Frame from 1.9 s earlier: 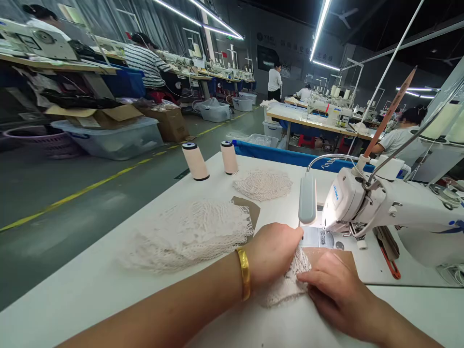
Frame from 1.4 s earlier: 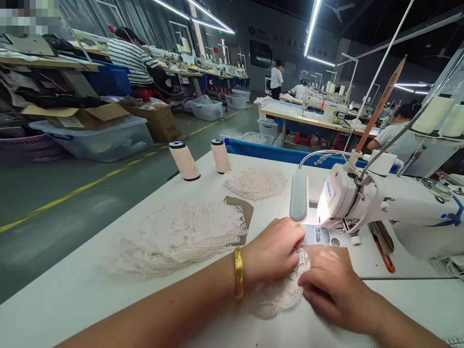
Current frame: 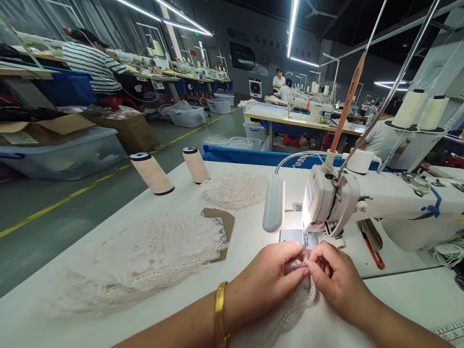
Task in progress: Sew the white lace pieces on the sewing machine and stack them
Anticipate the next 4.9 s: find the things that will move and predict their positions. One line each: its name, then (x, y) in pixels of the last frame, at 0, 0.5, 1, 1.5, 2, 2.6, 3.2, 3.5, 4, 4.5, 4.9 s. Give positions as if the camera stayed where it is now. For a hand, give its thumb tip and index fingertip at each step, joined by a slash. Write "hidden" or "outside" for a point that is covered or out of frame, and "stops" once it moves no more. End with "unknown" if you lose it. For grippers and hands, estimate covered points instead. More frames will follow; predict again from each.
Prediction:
white lace piece: (297, 296) (300, 297) (298, 296) (302, 283) (302, 280) (302, 274) (300, 270) (302, 261) (300, 248) (305, 250) (297, 245)
left hand: (306, 269)/(305, 275) (308, 265)/(303, 274) (305, 264)/(294, 276) (298, 259)/(299, 275) (299, 259)/(299, 271) (298, 251)/(296, 267) (300, 251)/(299, 262) (303, 283)/(294, 268) (291, 271)/(298, 285) (304, 243)/(298, 261) (305, 244)/(295, 258)
right hand: (311, 263)/(312, 273) (311, 261)/(314, 272) (309, 261)/(313, 272) (312, 252)/(315, 259) (316, 257)/(308, 263) (319, 253)/(307, 252) (319, 251)/(307, 249) (317, 257)/(304, 250) (314, 261)/(309, 267) (313, 255)/(310, 261) (309, 259)/(308, 256)

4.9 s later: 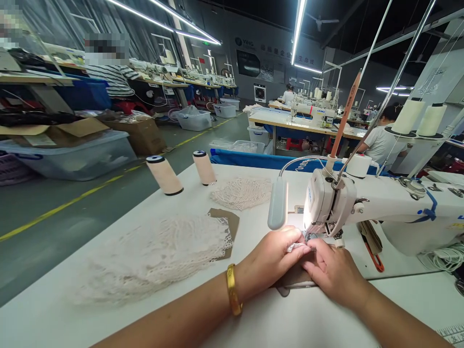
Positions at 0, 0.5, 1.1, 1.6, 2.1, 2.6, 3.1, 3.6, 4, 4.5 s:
white lace piece: (298, 246) (300, 245) (301, 247) (303, 253) (300, 247) (299, 243) (298, 231) (301, 233) (304, 275) (316, 257)
left hand: (306, 245)/(296, 258) (305, 244)/(298, 262) (303, 254)/(300, 259) (300, 262)/(297, 277) (297, 267)/(292, 283) (300, 267)/(299, 279) (301, 254)/(298, 267) (299, 245)/(299, 251) (296, 247)/(295, 255) (302, 266)/(305, 269)
right hand: (309, 260)/(308, 257) (310, 255)/(307, 253) (315, 248)/(310, 257) (317, 265)/(319, 281) (319, 263)/(314, 272) (320, 264)/(308, 267) (318, 258)/(310, 257) (312, 261)/(302, 251) (325, 251)/(327, 258) (336, 253)/(322, 257)

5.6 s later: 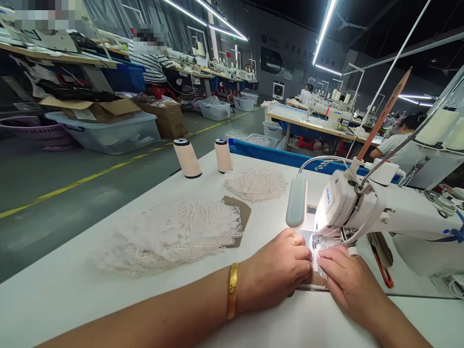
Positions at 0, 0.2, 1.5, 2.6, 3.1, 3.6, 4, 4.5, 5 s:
white lace piece: (320, 257) (320, 257) (314, 242) (327, 248) (328, 247) (337, 249) stops
orange-handled thread snips: (384, 270) (384, 270) (384, 270) (384, 270) (384, 270) (384, 270) (384, 270) (384, 306) (333, 290)
left hand: (306, 268)/(303, 281) (305, 267)/(308, 278) (306, 244)/(307, 252) (345, 295)/(338, 311) (303, 241)/(305, 251) (317, 285)/(340, 291) (322, 284)/(317, 302) (310, 275)/(302, 291) (313, 270)/(300, 288)
right hand: (332, 269)/(315, 268) (333, 267)/(317, 266) (328, 260)/(314, 244) (337, 256)/(323, 259) (338, 247)/(339, 264) (332, 309)/(340, 327) (383, 272)/(376, 263) (388, 304)/(376, 307) (327, 292)/(332, 299)

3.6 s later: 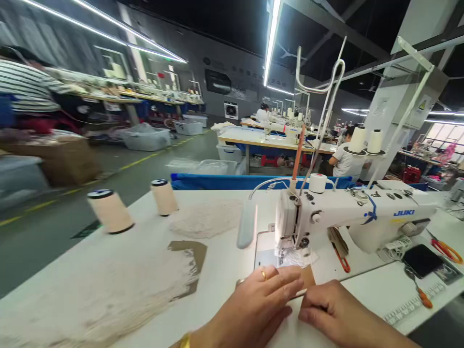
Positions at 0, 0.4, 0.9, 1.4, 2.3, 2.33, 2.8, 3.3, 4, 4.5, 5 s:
white lace piece: (299, 258) (299, 258) (299, 258) (299, 258) (289, 261) (288, 262) (283, 263) stops
orange-handled thread snips: (341, 256) (341, 256) (342, 292) (298, 297) (322, 282) (323, 281) (334, 274) stops
left hand: (281, 298)/(302, 295) (288, 296)/(285, 316) (278, 293)/(271, 312) (279, 286)/(268, 309) (270, 263)/(273, 273) stops
right hand: (301, 316)/(309, 329) (345, 265)/(340, 259) (345, 289)/(338, 297) (296, 302)/(301, 307) (303, 257)/(303, 258) (300, 256)/(301, 257) (285, 257)/(289, 261) (284, 257)/(287, 255) stops

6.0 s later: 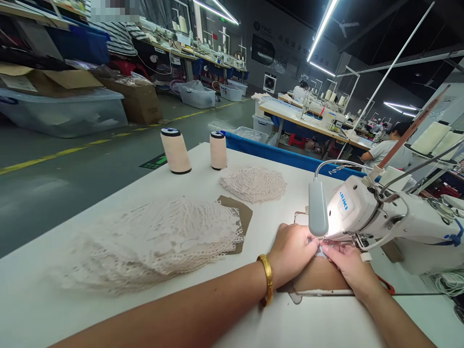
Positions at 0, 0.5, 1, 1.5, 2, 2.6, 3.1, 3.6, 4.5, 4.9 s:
white lace piece: (321, 251) (321, 250) (322, 250) (326, 249) (326, 262) (325, 261) (326, 266) (325, 272) stops
left hand: (313, 242)/(313, 253) (311, 243)/(312, 255) (313, 245)/(316, 248) (307, 241)/(313, 245) (305, 269)/(300, 289) (307, 277)/(316, 288) (309, 274)/(320, 283) (308, 281)/(325, 289) stops
right hand: (323, 242)/(319, 240) (320, 241)/(320, 241) (319, 242)/(320, 242) (342, 263)/(333, 257) (335, 288)/(330, 301) (334, 285)/(319, 279) (331, 276)/(318, 261) (330, 267)/(314, 260) (331, 269)/(315, 257) (330, 271)/(315, 264)

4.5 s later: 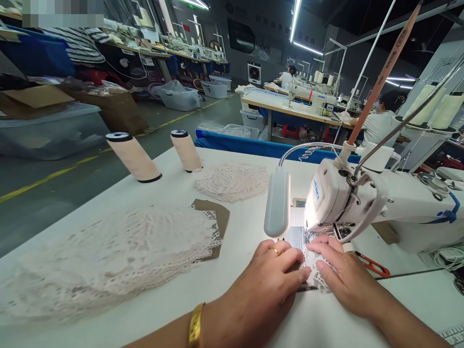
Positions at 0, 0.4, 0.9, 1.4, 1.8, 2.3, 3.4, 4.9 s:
white lace piece: (314, 264) (314, 264) (317, 261) (316, 254) (315, 255) (315, 254) (314, 242) (276, 244)
left hand: (292, 276)/(312, 280) (290, 279)/(310, 283) (297, 271)/(312, 271) (299, 268)/(306, 269) (301, 268)/(309, 266) (302, 270)/(307, 266) (300, 266)/(308, 267) (273, 219)/(265, 230)
right hand: (321, 261)/(304, 250) (320, 263)/(305, 257) (327, 255)/(309, 241) (325, 249)/(311, 238) (326, 247)/(310, 236) (326, 250)/(311, 235) (326, 269)/(304, 268) unknown

